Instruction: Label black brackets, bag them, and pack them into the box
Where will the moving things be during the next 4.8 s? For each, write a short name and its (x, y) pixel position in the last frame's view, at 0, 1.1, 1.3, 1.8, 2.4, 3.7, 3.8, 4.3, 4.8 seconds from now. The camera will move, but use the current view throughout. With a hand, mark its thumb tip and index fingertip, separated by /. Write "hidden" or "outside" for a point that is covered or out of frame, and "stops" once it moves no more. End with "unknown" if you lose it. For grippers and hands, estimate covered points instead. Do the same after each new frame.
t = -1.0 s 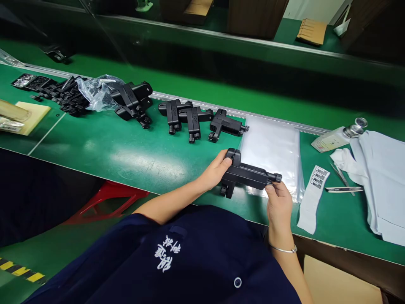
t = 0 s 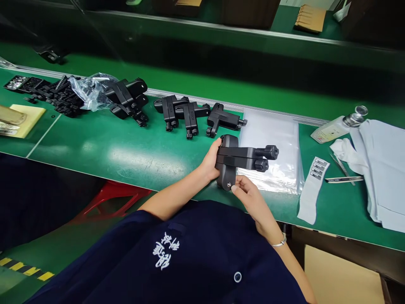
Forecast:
black T-shaped bracket: (238, 159) (264, 182) (270, 186) (259, 184) (254, 183) (249, 177) (249, 178) (244, 176) (236, 178)
left hand: (220, 137)/(233, 145) (259, 179)/(267, 154) (245, 196)/(258, 160) (235, 191)/(246, 157) (229, 192)/(238, 152) (227, 163)/(236, 171) (226, 164)/(235, 173) (225, 163)/(232, 168) (235, 160)/(238, 167)

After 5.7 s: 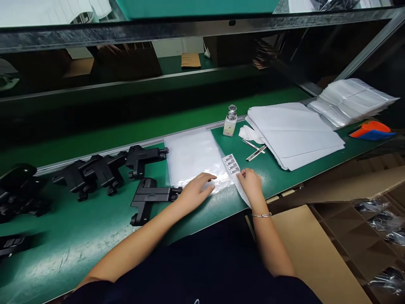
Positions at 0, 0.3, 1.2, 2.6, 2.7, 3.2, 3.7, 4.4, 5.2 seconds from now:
black T-shaped bracket: (151, 197) (151, 197) (151, 197) (151, 198) (153, 204) (151, 212) (148, 215) stops
white label backing strip: (237, 177) (233, 182) (228, 180) (237, 169) stops
small barcode label: hidden (232, 175) (234, 157) (228, 154) (210, 170) (156, 212) (155, 213) stops
left hand: (213, 185)/(217, 179) (232, 181)/(232, 169) (231, 160)/(237, 156) (146, 193)/(154, 182) (146, 199)/(152, 187) (146, 211)/(149, 197) stops
right hand: (237, 173)/(239, 175) (236, 178)/(235, 181) (239, 171)/(251, 157) (228, 174)/(230, 160) (214, 174)/(215, 171) (162, 204)/(165, 209) stops

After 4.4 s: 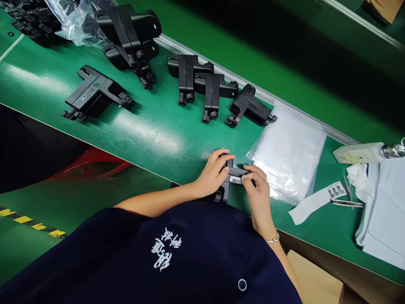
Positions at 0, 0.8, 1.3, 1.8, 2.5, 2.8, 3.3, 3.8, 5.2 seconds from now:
black T-shaped bracket: (230, 176) (230, 175) (230, 175) (233, 177) (235, 177) (236, 177) (233, 175) (232, 177) (337, 229)
small barcode label: (235, 179) (234, 179) (233, 179) (236, 180) (238, 181) (238, 180) (235, 178) (235, 178) (331, 234)
left hand: (226, 168)/(235, 158) (226, 168)/(234, 158) (225, 169)/(234, 159) (221, 187)/(232, 183) (228, 197)/(237, 185) (227, 193)/(237, 181) (223, 189)/(232, 180) unknown
right hand: (244, 176)/(243, 184) (244, 176)/(243, 183) (243, 176)/(244, 184) (251, 180)/(250, 173) (247, 186)/(251, 168) (248, 186)/(251, 170) (246, 186)/(249, 169) (238, 187)/(244, 168) (323, 244)/(314, 224)

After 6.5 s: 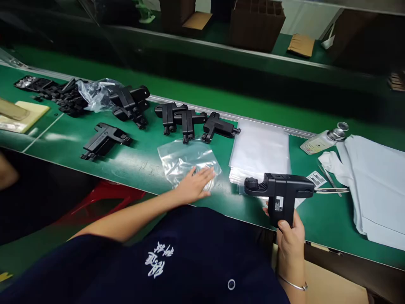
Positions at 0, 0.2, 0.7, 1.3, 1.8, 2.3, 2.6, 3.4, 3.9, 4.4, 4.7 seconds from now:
black T-shaped bracket: (282, 194) (275, 193) (226, 195) (207, 185) (228, 198) (254, 214) (250, 216) (241, 182) (243, 186) (224, 199) (219, 190)
small barcode label: (279, 203) (272, 202) (228, 201) (208, 190) hidden hidden hidden hidden hidden (229, 195) (219, 194)
clear plastic bag: (189, 164) (189, 157) (189, 162) (191, 156) (193, 162) (191, 159) (186, 158) (194, 170) (194, 169) (197, 164) (204, 159)
left hand: (210, 191)/(216, 173) (211, 173)/(214, 157) (196, 176)/(193, 183) (195, 172)/(196, 175) (201, 177)/(201, 180) (195, 169)/(197, 173) (185, 160)/(185, 164) (204, 192)/(201, 196) (205, 186)/(204, 191) (205, 169)/(202, 175) (208, 179)/(204, 183)
right hand: (278, 217)/(278, 203) (273, 216)/(271, 202) (240, 212)/(229, 198) (217, 196)/(214, 194) unknown

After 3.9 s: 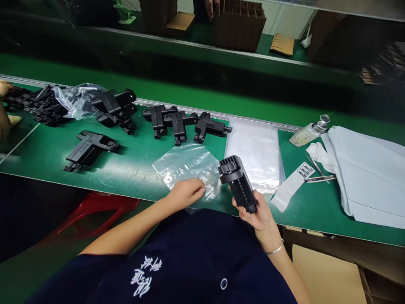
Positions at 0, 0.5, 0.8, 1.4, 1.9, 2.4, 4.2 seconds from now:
black T-shaped bracket: (238, 182) (220, 196) (215, 188) (229, 183) (239, 174) (227, 170) outside
small barcode label: hidden (226, 191) (215, 192) hidden hidden hidden hidden
clear plastic bag: (188, 170) (191, 164) (197, 159) (200, 151) (231, 159) (229, 176) outside
left hand: (201, 186)/(200, 191) (199, 169)/(197, 175) (203, 178)/(200, 183) (206, 185)/(201, 191) (209, 182)/(205, 188) (257, 231)/(246, 227) unknown
right hand: (252, 189)/(234, 193) (237, 199)/(225, 209) (224, 201)/(219, 197) (231, 199)/(236, 183) (248, 187)/(243, 185) (234, 180)/(233, 174) outside

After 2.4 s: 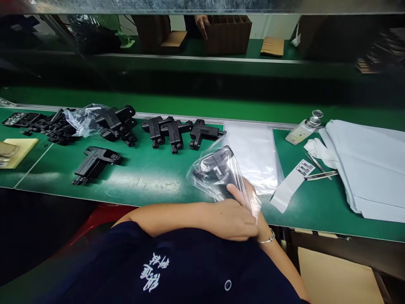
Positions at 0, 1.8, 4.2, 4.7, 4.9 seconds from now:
black T-shaped bracket: (221, 173) outside hidden hidden hidden
black T-shaped bracket: (96, 164) (96, 164) (96, 164) (94, 154) (97, 153)
clear plastic bag: (223, 179) outside hidden hidden hidden
right hand: (228, 183)/(229, 177) outside (239, 218)/(235, 195) unknown

